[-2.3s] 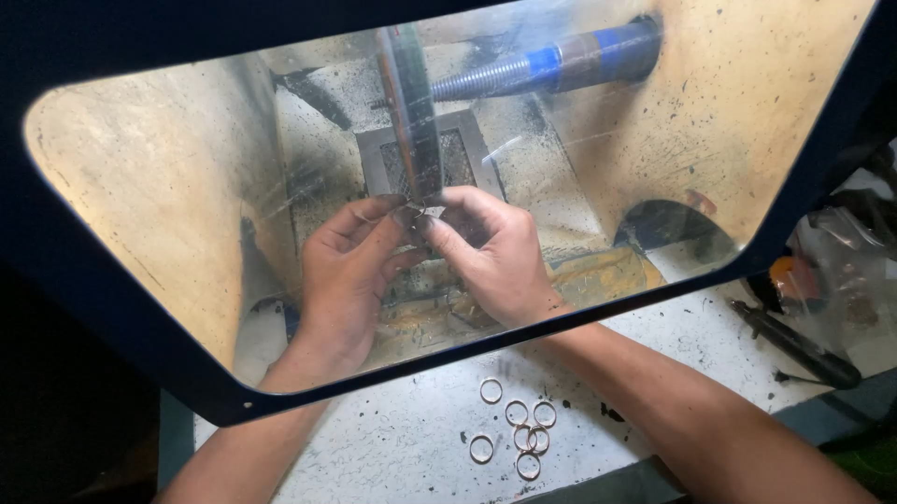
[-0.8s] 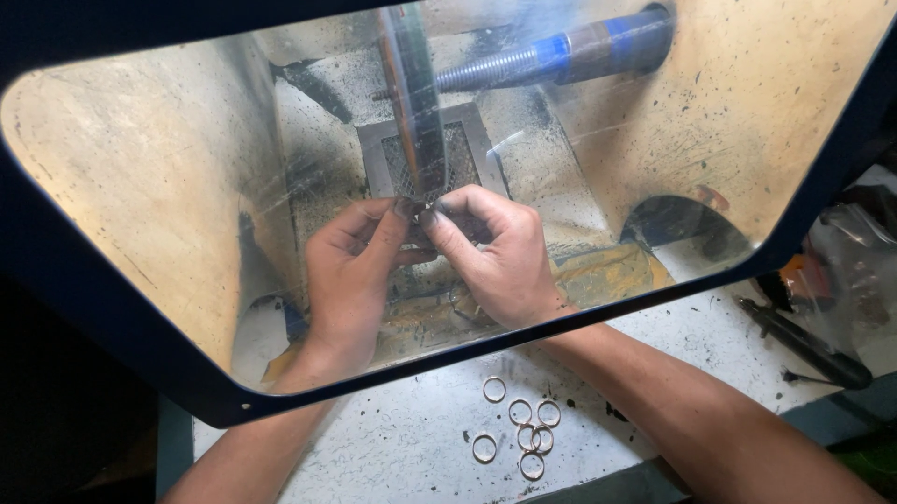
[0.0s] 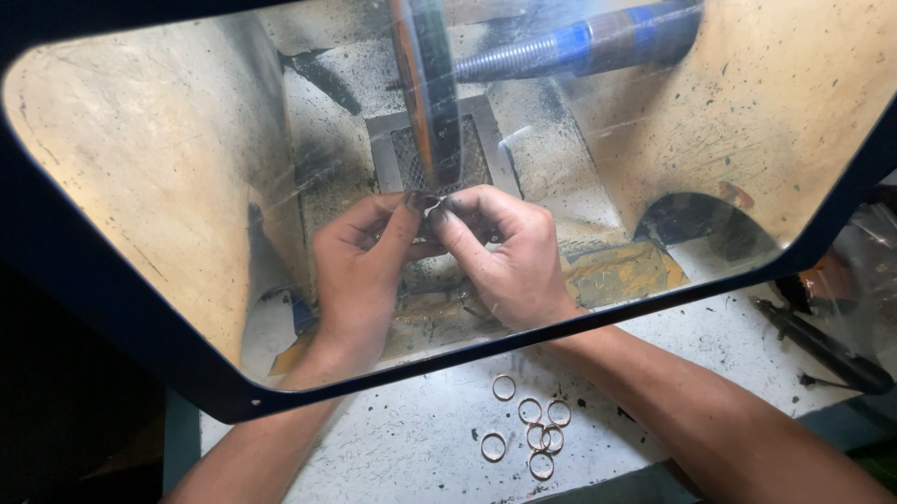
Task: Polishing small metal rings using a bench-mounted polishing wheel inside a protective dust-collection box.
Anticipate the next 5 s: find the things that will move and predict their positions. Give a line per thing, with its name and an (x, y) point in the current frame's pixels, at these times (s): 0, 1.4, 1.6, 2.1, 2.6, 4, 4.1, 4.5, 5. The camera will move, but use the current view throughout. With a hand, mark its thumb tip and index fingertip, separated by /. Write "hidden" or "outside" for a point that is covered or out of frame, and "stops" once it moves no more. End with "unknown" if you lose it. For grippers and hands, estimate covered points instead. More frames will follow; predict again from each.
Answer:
left hand: (416, 196)/(433, 200) (425, 191)/(430, 187) (421, 208)/(419, 195) (431, 196)/(420, 185) (427, 194)/(409, 175) (429, 187)/(413, 169) (428, 188)/(412, 169) (419, 214)/(409, 202) (429, 196)/(419, 198)
right hand: (431, 216)/(421, 224) (430, 194)/(420, 201) (437, 198)/(421, 208) (432, 206)/(431, 200) (427, 199)/(424, 196) (443, 199)/(429, 183) (437, 201)/(425, 182) (438, 225)/(426, 207) (447, 197)/(431, 184)

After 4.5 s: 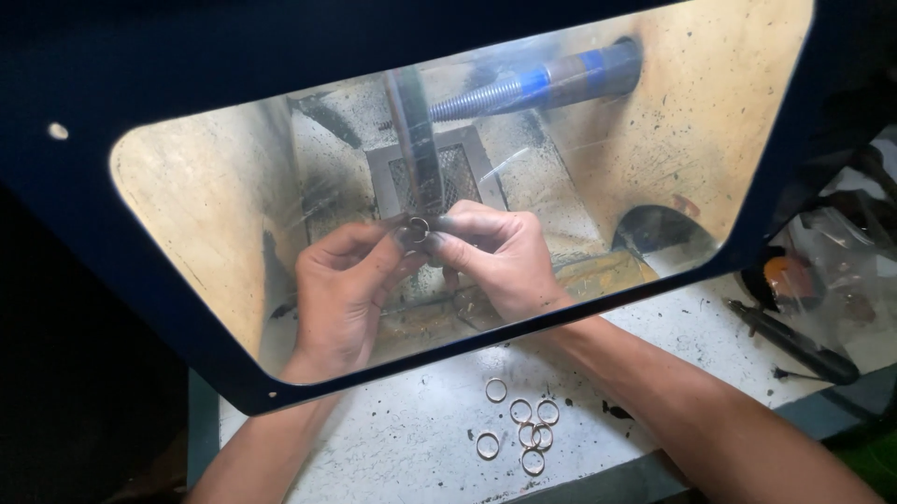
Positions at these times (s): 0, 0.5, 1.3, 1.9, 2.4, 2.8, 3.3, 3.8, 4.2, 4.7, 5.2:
left hand: (409, 235)/(401, 225) (419, 220)/(410, 221) (418, 233)/(404, 231) (421, 222)/(409, 204) (418, 226)/(408, 230) (417, 225)/(400, 219) (421, 230)/(425, 234) (420, 229)/(412, 216) (415, 218)/(410, 206) (422, 221)/(414, 202) (414, 225)/(407, 223)
right hand: (426, 244)/(416, 229) (434, 220)/(420, 209) (434, 223)/(418, 218) (420, 231)/(414, 218) (433, 221)/(418, 216) (423, 233)/(416, 218) (432, 225)/(431, 220) (433, 220)/(427, 214) (425, 228)/(422, 212) (427, 234)/(420, 217) (428, 225)/(417, 217)

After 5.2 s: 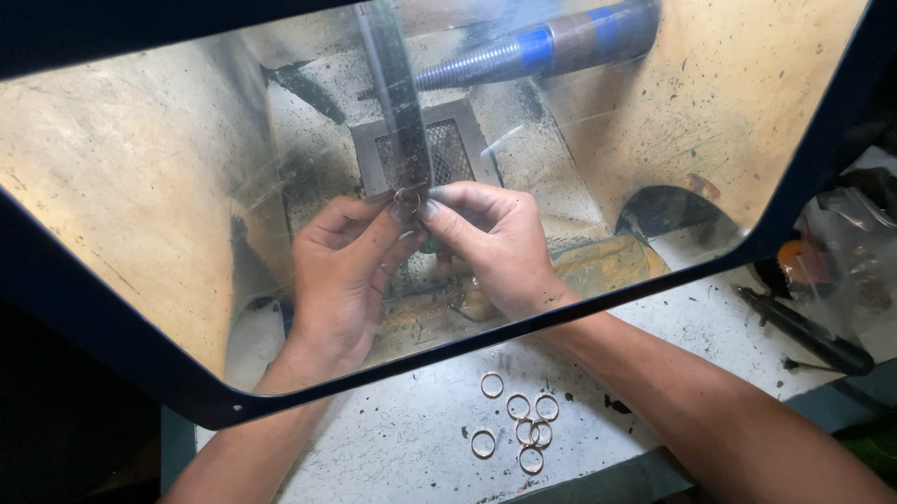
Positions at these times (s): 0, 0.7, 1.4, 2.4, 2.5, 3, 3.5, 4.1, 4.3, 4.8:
small metal ring: (408, 200) (407, 208) (414, 205) (411, 203) (410, 203) (410, 202) (411, 207) (411, 202) (408, 201) (383, 195)
left hand: (401, 209)/(394, 207) (393, 204)/(398, 206) (401, 210)/(397, 208) (404, 209)/(397, 195) (403, 211)/(397, 195) (408, 203)/(397, 188) (409, 210)/(393, 193) (413, 199)/(402, 194) (411, 201)/(398, 196) (386, 205)/(379, 193)
right hand: (416, 210)/(405, 200) (414, 213)/(400, 206) (428, 204)/(408, 208) (422, 216)/(406, 209) (422, 217)/(406, 211) (424, 204)/(403, 204) (418, 204)/(401, 202) (423, 193)/(411, 188) (413, 197)/(402, 197) (427, 255)/(416, 237)

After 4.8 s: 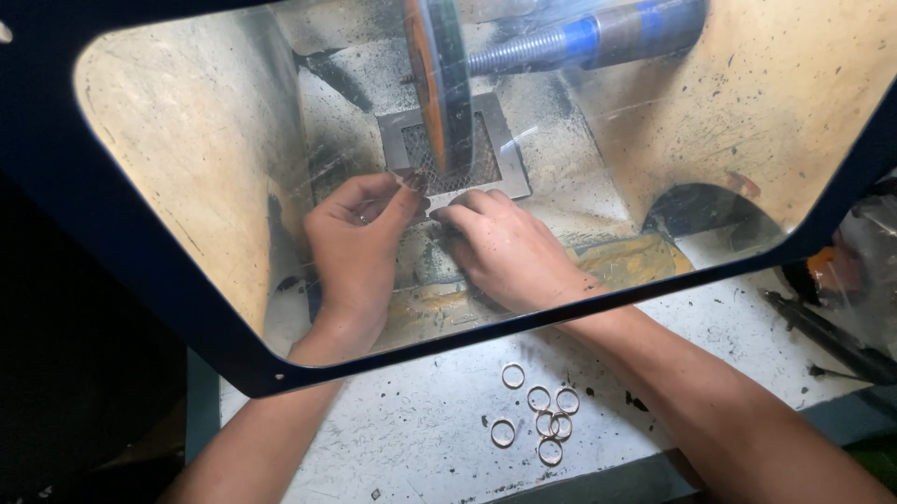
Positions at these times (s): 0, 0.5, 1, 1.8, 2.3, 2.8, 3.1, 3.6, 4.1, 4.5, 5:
small metal ring: (415, 181) (407, 178) (411, 180) (410, 181) (425, 181) (443, 185) stops
green polishing compound block: (451, 232) (453, 208) (453, 210) (459, 206) (463, 230) stops
left hand: (418, 190)/(410, 178) (413, 177)/(405, 168) (419, 175)/(409, 171) (415, 176)/(408, 174) (429, 189)/(418, 181) (442, 192)/(432, 179) (447, 189)/(437, 179) stops
right hand: (453, 243)/(442, 226) (442, 196)/(493, 135) (443, 198)/(495, 135) (451, 193)/(504, 141) (466, 246)/(461, 222) (442, 201)/(443, 197) (451, 190)/(440, 188) (450, 185)/(443, 176) (455, 177)/(445, 169) stops

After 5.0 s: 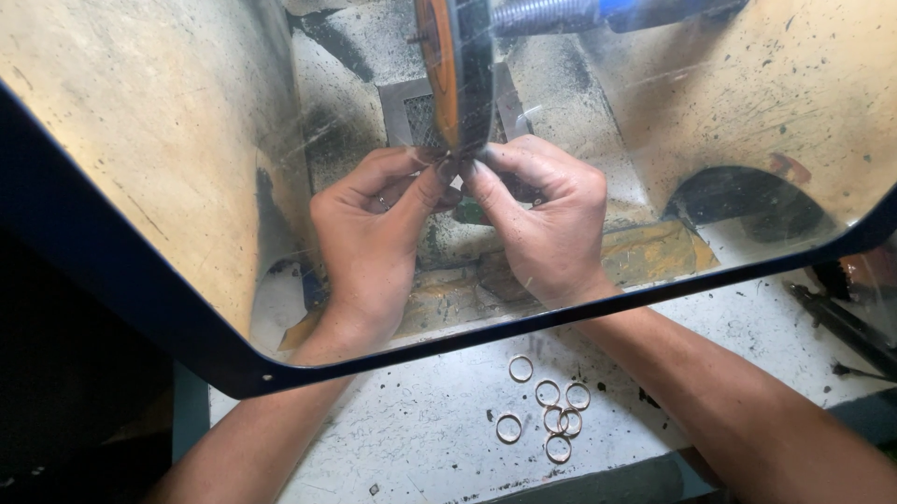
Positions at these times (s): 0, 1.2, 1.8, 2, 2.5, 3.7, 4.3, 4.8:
left hand: (451, 163)/(440, 152) (444, 166)/(436, 152) (442, 167)/(436, 155) (445, 169)/(433, 151) (450, 166)/(421, 150) (447, 162)/(421, 151) (444, 159)/(415, 154) (446, 163)/(413, 155)
right hand: (468, 158)/(458, 146) (461, 162)/(456, 149) (460, 164)/(455, 150) (457, 166)/(456, 157) (457, 175)/(451, 162) (459, 161)/(464, 157) stops

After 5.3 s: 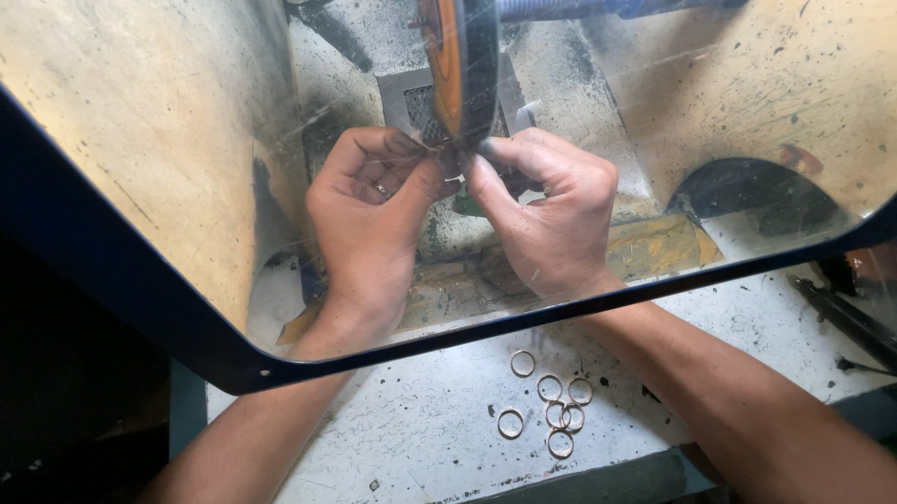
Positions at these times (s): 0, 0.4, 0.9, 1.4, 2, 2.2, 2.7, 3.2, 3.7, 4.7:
small metal ring: (448, 151) (449, 150) (452, 158) (464, 162) stops
left hand: (446, 154)/(417, 147) (446, 153)/(414, 149) (445, 167)/(414, 154) (454, 181)/(444, 157) (460, 172)/(452, 166) (456, 167)/(455, 155) (443, 159)/(444, 143) (450, 158)/(452, 148) (457, 154)/(456, 141) (458, 155)/(452, 145)
right hand: (468, 150)/(469, 155) (463, 149)/(463, 153) (467, 164)/(463, 152) (471, 176)/(472, 151) (473, 167)/(465, 152) (471, 165)/(451, 163) (464, 159)/(447, 157) (467, 159)/(451, 154) (477, 148)/(461, 148) (470, 150)/(461, 152)

